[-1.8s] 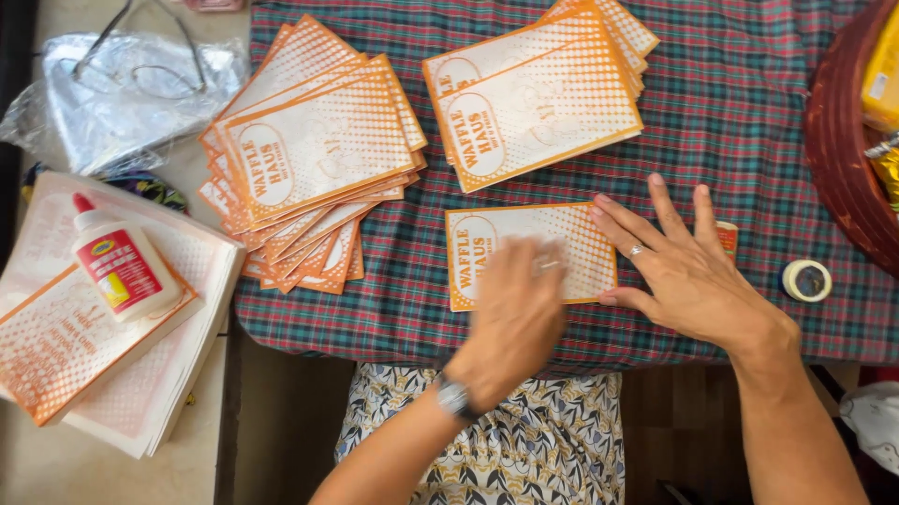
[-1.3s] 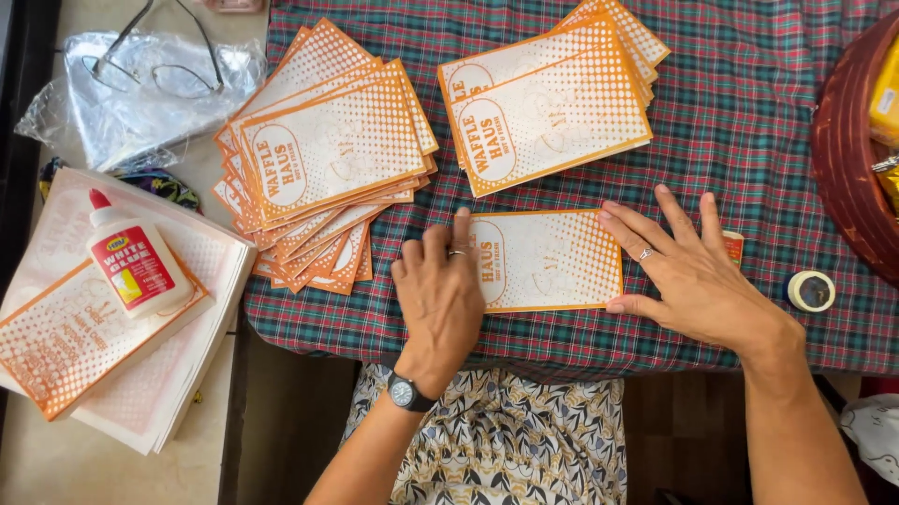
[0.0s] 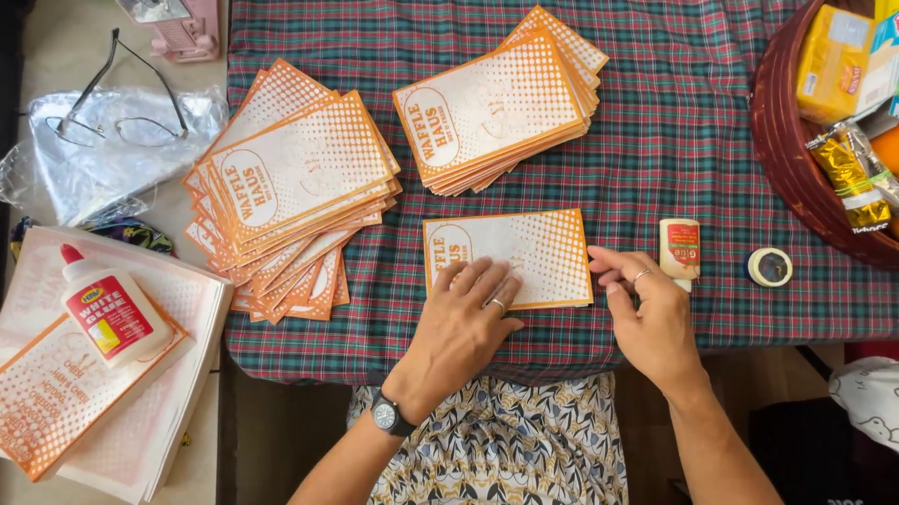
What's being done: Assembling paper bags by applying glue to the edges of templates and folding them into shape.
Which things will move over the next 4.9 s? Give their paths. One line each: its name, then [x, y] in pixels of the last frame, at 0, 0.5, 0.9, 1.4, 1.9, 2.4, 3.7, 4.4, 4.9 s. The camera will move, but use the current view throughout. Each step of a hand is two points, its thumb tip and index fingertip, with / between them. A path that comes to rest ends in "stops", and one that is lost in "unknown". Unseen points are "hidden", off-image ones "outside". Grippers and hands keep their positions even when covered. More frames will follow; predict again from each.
small glue bottle with blue tip: [680, 248] [680, 248] [672, 257] [629, 219] [626, 201] [642, 274] [648, 250] stops
orange and white Waffle Haus paper bag: [507, 260] [510, 258] [504, 250] [503, 241] [501, 235] [497, 227] [501, 263] stops
left hand: [522, 322]/[520, 281] [566, 336]/[581, 318] [545, 263]/[538, 229] [552, 281]/[539, 200] [558, 291]/[542, 203] [557, 289]/[542, 203] [450, 321]/[482, 318] [435, 325]/[456, 302] [443, 324]/[455, 302]
right hand: [612, 285]/[590, 247] [588, 271]/[605, 202] [660, 253]/[694, 220] [616, 223]/[638, 203] [609, 200]/[629, 194] [628, 281]/[644, 265] [649, 246]/[649, 246] [573, 307]/[568, 295] [571, 301]/[564, 289]

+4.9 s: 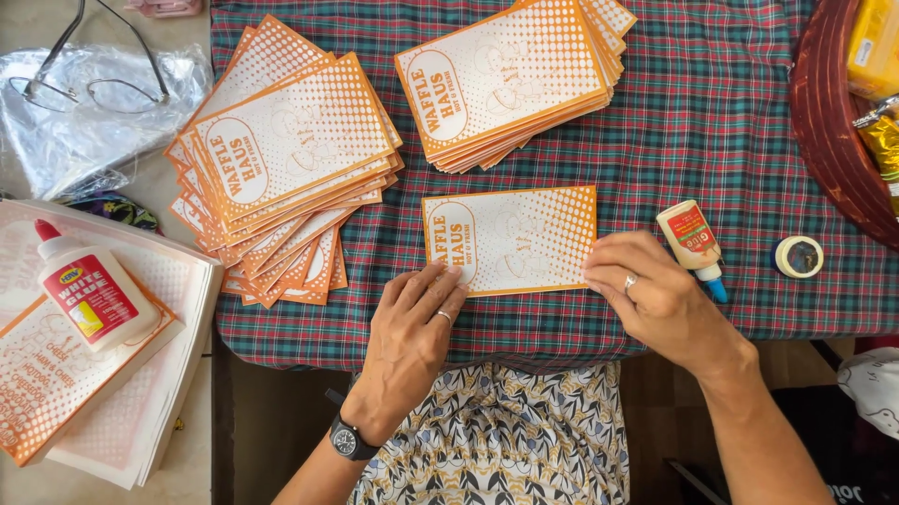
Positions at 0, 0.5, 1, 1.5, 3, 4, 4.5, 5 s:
small glue bottle with blue tip: [691, 241] [691, 241] [691, 241] [691, 241] [691, 241] [691, 241] [691, 241] [730, 239]
orange and white Waffle Haus paper bag: [510, 241] [513, 243] [513, 241] [509, 240] [290, 129] stops
orange and white Waffle Haus paper bag: [500, 76] [500, 76] [500, 76] [500, 76] [526, 245] [531, 244] [530, 241] [528, 237]
left hand: [450, 305]/[464, 282] [507, 284]/[479, 284] [453, 229]/[462, 188] [541, 295]/[436, 192] [523, 305]/[521, 264] [517, 283]/[516, 268] [626, 372]/[605, 346] [579, 246]/[544, 248]
right hand: [588, 284]/[582, 271] [596, 287]/[588, 190] [596, 284]/[585, 184] [569, 290]/[563, 188] [634, 282]/[624, 233] [654, 261]/[640, 237] [626, 274]/[570, 227] [699, 236]/[720, 235]

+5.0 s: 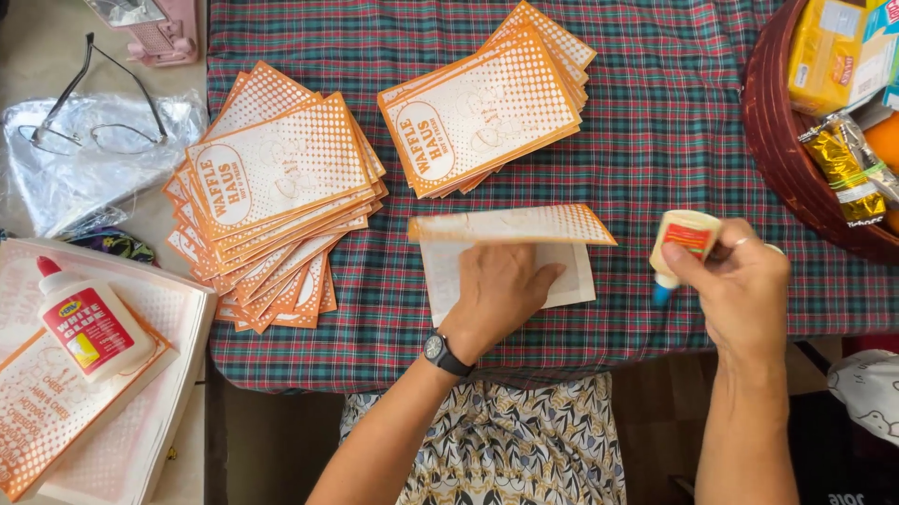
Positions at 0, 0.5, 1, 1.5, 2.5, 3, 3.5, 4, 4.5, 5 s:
small glue bottle with blue tip: [683, 248] [647, 236] [641, 231] [648, 281] [687, 255] [666, 255] stops
orange and white Waffle Haus paper bag: [508, 255] [506, 232] [503, 229] [507, 235] [511, 263] [499, 267] [501, 265] [500, 270] [501, 270] [509, 319]
left hand: [556, 262]/[523, 265] [569, 281]/[541, 209] [567, 282]/[538, 208] [556, 259]/[540, 214] [535, 363]/[526, 361] [444, 338]/[461, 313] [450, 333]/[464, 312] [519, 289]/[533, 280] [430, 258]/[411, 227] [488, 378]/[537, 308]
right hand: [667, 248]/[686, 246] [633, 239]/[650, 225] [630, 230]/[645, 219] [634, 282]/[652, 267] [694, 233]/[719, 222] [583, 307]/[574, 296] [576, 303]/[575, 292] [576, 304]/[553, 216] [575, 303]/[553, 213] [518, 170]/[480, 123]

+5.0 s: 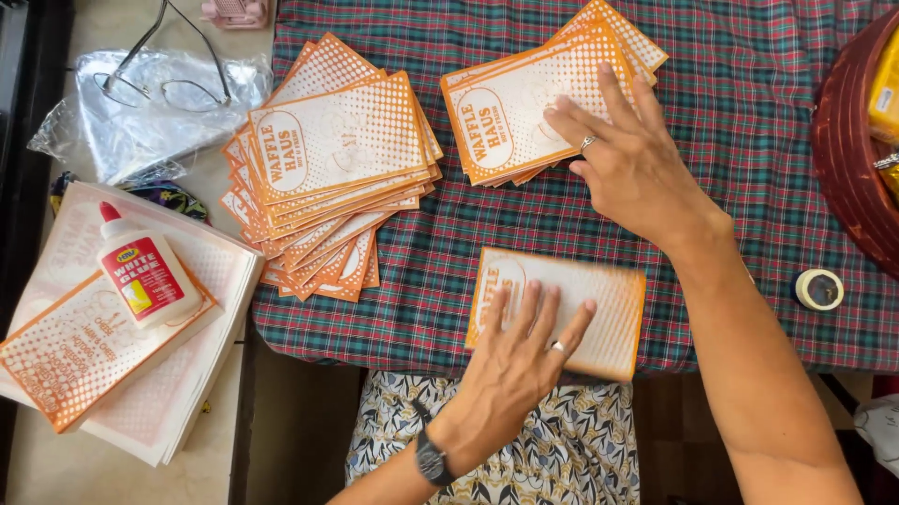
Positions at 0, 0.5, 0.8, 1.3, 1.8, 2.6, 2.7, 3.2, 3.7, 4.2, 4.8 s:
small glue bottle with blue tip: [732, 265] [732, 265] [732, 265] [732, 265] [732, 265] [748, 254] [729, 243] [685, 220] [704, 275] [647, 308] [571, 312]
orange and white Waffle Haus paper bag: [556, 313] [349, 133] stops
orange and white Waffle Haus paper bag: [542, 107] [549, 259] [550, 261] [550, 258] [546, 257] [544, 251] [542, 246] [542, 233] [542, 250] stops
left hand: [523, 370]/[588, 305] [405, 205]/[370, 130] [553, 323]/[558, 273] [559, 309]/[558, 287] [538, 278]/[537, 276] [599, 271]/[578, 215] [601, 282]/[579, 214] [602, 285]/[577, 211] [604, 284]/[574, 232] [595, 250]/[580, 224] [584, 239]/[582, 232]
right hand: [578, 166]/[551, 114] [567, 316]/[562, 285] [652, 285]/[639, 246] [668, 282]/[654, 249] [672, 288]/[631, 297] [722, 257]/[755, 240] [712, 242]/[740, 227] [667, 213]/[688, 207] [684, 278]/[701, 260] [625, 313]/[643, 294] [560, 317]/[571, 292]

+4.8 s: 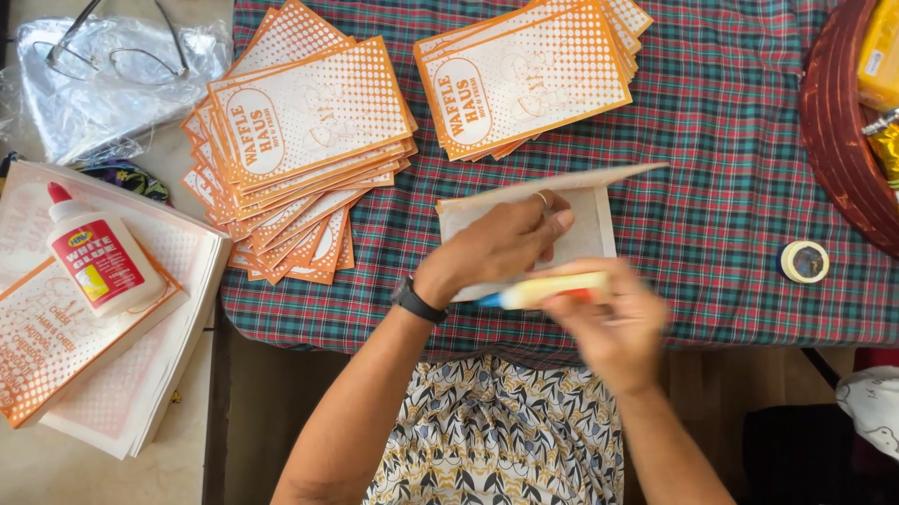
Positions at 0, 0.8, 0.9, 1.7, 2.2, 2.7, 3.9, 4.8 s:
small glue bottle with blue tip: [552, 292] [724, 242] stops
orange and white Waffle Haus paper bag: [527, 231] [524, 252] [524, 250] [527, 250] [530, 254] [527, 256] [484, 263] [333, 137]
orange and white Waffle Haus paper bag: [525, 80] [525, 80] [525, 80] [525, 80] [525, 80] [525, 80] [559, 107] [536, 252]
left hand: [567, 217]/[566, 210] [456, 319]/[480, 295] [456, 321]/[480, 292] [463, 315]/[486, 288] [481, 314]/[484, 285] [593, 239]/[594, 214] [411, 265]/[439, 211] [521, 294]/[527, 285]
right hand: [542, 297]/[554, 272] [607, 303]/[600, 287] [609, 303]/[600, 285] [608, 296]/[606, 284] [614, 296]/[595, 211] [617, 296]/[588, 205] [605, 134]/[570, 120] [649, 277]/[660, 244]

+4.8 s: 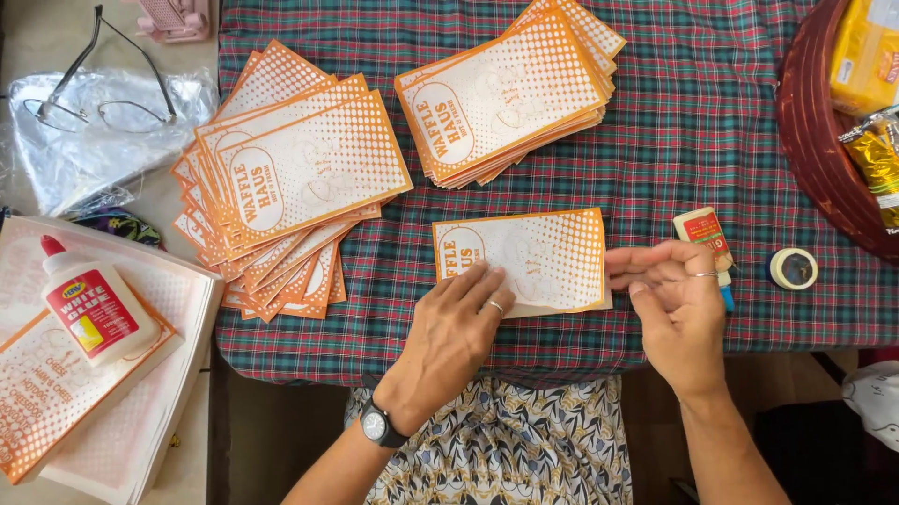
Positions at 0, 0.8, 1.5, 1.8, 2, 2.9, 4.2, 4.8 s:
small glue bottle with blue tip: [705, 245] [732, 231] [657, 196] [674, 261] [680, 279] [512, 323] [701, 274] hidden
left hand: [507, 308]/[513, 298] [581, 272]/[566, 213] [589, 296]/[564, 204] [587, 281]/[558, 225] [579, 285]/[556, 230] [576, 219]/[571, 221] [451, 334]/[476, 307] [509, 309]/[498, 306]
right hand: [632, 283]/[639, 250] [712, 231]/[736, 209] [644, 194]/[665, 183] [662, 258]/[676, 243] [672, 282]/[684, 265] [509, 327]/[518, 309] [601, 310]/[594, 298] [605, 312]/[585, 215]

